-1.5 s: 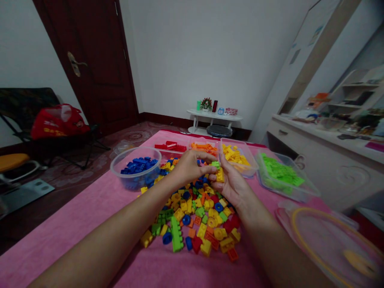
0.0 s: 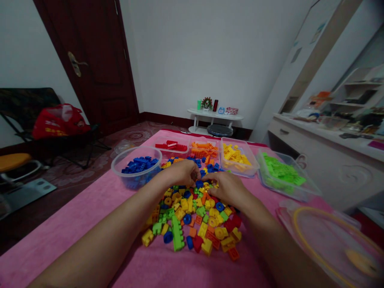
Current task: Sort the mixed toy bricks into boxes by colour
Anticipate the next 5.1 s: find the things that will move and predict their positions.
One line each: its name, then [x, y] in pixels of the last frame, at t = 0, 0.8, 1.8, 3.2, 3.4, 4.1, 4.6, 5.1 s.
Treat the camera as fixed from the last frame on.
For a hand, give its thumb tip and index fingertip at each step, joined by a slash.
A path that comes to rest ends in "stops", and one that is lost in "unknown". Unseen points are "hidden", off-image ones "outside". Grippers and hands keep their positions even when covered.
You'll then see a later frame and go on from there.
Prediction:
pile of mixed toy bricks: [194, 211] [194, 211] [194, 211] [194, 195] [195, 195] [205, 197] [208, 196] [202, 203]
long green brick: [178, 233] [178, 233] [178, 233] hidden hidden [199, 236] stops
handful of small yellow bricks: [224, 175] [237, 168] hidden hidden hidden hidden hidden hidden
left hand: [193, 186]/[199, 181] [195, 186]/[199, 182] [201, 179]/[201, 177] [165, 109]/[171, 110] [165, 110]/[171, 110] unknown
right hand: [211, 189]/[203, 179] [224, 175]/[223, 173] [243, 180]/[244, 180] [123, 243]/[122, 222] [126, 223]/[127, 215] [198, 193]/[201, 189] [195, 193]/[199, 190] [207, 190]/[212, 195]

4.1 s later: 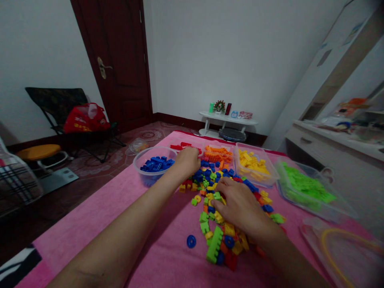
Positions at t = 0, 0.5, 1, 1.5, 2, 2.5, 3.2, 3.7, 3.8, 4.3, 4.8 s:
round clear tub of blue bricks: [155, 166] [155, 166] [155, 166] [156, 167] [154, 164] [155, 164] [169, 168] stops
pile of mixed toy bricks: [225, 204] [227, 204] [226, 211] [227, 208] [227, 208] [229, 202] [238, 217] stops
handful of blue bricks: hidden hidden hidden hidden hidden hidden [267, 168] [253, 181] [257, 178] [249, 189] [254, 170]
right hand: [215, 199]/[217, 195] [212, 199]/[216, 196] [225, 197]/[230, 203] [209, 190]/[205, 182] [169, 176]/[171, 163] [178, 194]/[177, 190] [258, 171]/[252, 169] [250, 183]/[252, 181] [251, 181]/[252, 181] [249, 196]/[250, 192] [247, 172]/[241, 169]

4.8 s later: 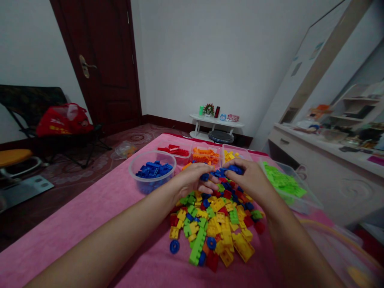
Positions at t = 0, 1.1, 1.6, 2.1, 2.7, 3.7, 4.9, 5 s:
small blue bricks: hidden hidden hidden hidden [197, 180] [156, 155] hidden hidden
handful of round blue bricks: hidden hidden hidden hidden hidden hidden [218, 178] [213, 197]
left hand: [216, 168]/[216, 172] [180, 174]/[182, 171] [180, 192]/[186, 191] [173, 196]/[175, 194] [181, 195]/[182, 195] [169, 149]/[168, 151] [193, 211]/[195, 211] [186, 205]/[189, 205]
right hand: [228, 172]/[223, 169] [206, 204]/[204, 191] [207, 204]/[203, 194] [213, 190]/[210, 184] [199, 184]/[196, 178] [216, 209]/[205, 206] [215, 170]/[210, 171] [202, 207]/[199, 208]

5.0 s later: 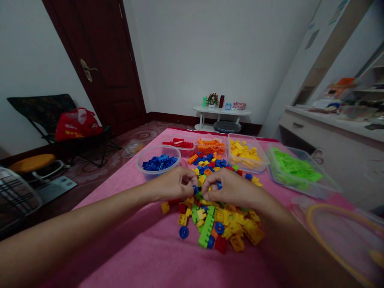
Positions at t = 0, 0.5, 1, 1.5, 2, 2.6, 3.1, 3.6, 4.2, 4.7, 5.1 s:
handful of round blue bricks: [218, 186] [219, 176] [219, 168] [212, 169] [202, 185] [173, 161] hidden hidden hidden hidden hidden
few round blue bricks: hidden hidden hidden hidden hidden hidden hidden hidden hidden [207, 211] [189, 183]
left hand: [192, 194]/[195, 194] [174, 235]/[183, 235] [189, 227]/[189, 230] [208, 173]/[217, 185] [205, 168]/[213, 170] [181, 152]/[182, 148] [191, 188]/[191, 189] [201, 231]/[203, 229] [212, 249]/[215, 248] [213, 218]/[213, 216] [191, 167]/[199, 171]
right hand: [208, 195]/[205, 196] [208, 203]/[204, 202] [216, 161]/[214, 165] [224, 148]/[208, 159] [207, 163]/[203, 165] [219, 173]/[220, 170] [227, 220]/[221, 216] [224, 212]/[221, 211] [230, 218]/[222, 215] [220, 196]/[217, 191] [212, 169]/[211, 161]

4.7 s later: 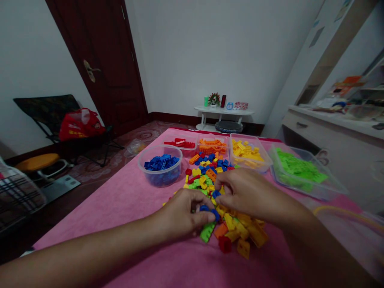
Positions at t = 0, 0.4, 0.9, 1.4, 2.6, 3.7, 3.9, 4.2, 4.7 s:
few round blue bricks: [209, 211] [190, 183] hidden hidden hidden hidden hidden hidden hidden
handful of orange bricks: hidden hidden hidden hidden [225, 159] [237, 165] [236, 165] [234, 166] [230, 165]
left hand: [215, 219]/[215, 216] [192, 167]/[201, 171] [176, 148]/[179, 146] [213, 169]/[215, 166] [226, 157]/[225, 150] [199, 164]/[202, 162] [200, 166]/[202, 163] [204, 158]/[208, 156] [219, 155]/[224, 152]
right hand: [222, 197]/[219, 191] [214, 169]/[213, 161] [234, 160]/[232, 162] [227, 170]/[222, 167] [232, 150]/[229, 151] [244, 153]/[233, 153] [244, 152]/[232, 152] [242, 154]/[233, 155] [239, 154]/[232, 150]

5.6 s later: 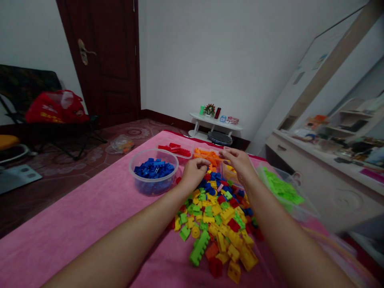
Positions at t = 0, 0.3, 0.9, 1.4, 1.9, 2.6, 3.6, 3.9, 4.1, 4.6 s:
handful of red bricks: hidden hidden hidden hidden [223, 174] hidden [226, 176] [221, 179] [224, 176] [196, 142]
left hand: [205, 168]/[211, 165] [210, 181]/[217, 173] [208, 186]/[211, 181] [203, 187]/[205, 183] [221, 169]/[222, 165] [219, 167]/[220, 163] [227, 175]/[229, 163] [223, 165]/[224, 160] [209, 161]/[212, 162] [204, 168]/[206, 164]
right hand: [222, 152]/[221, 154] [221, 185]/[221, 180] [218, 191]/[218, 185] [219, 184]/[221, 185] [227, 169]/[224, 170] [228, 178]/[232, 182] [235, 162]/[222, 169] [226, 167]/[220, 167] [224, 170]/[223, 168] [205, 130]/[198, 135]

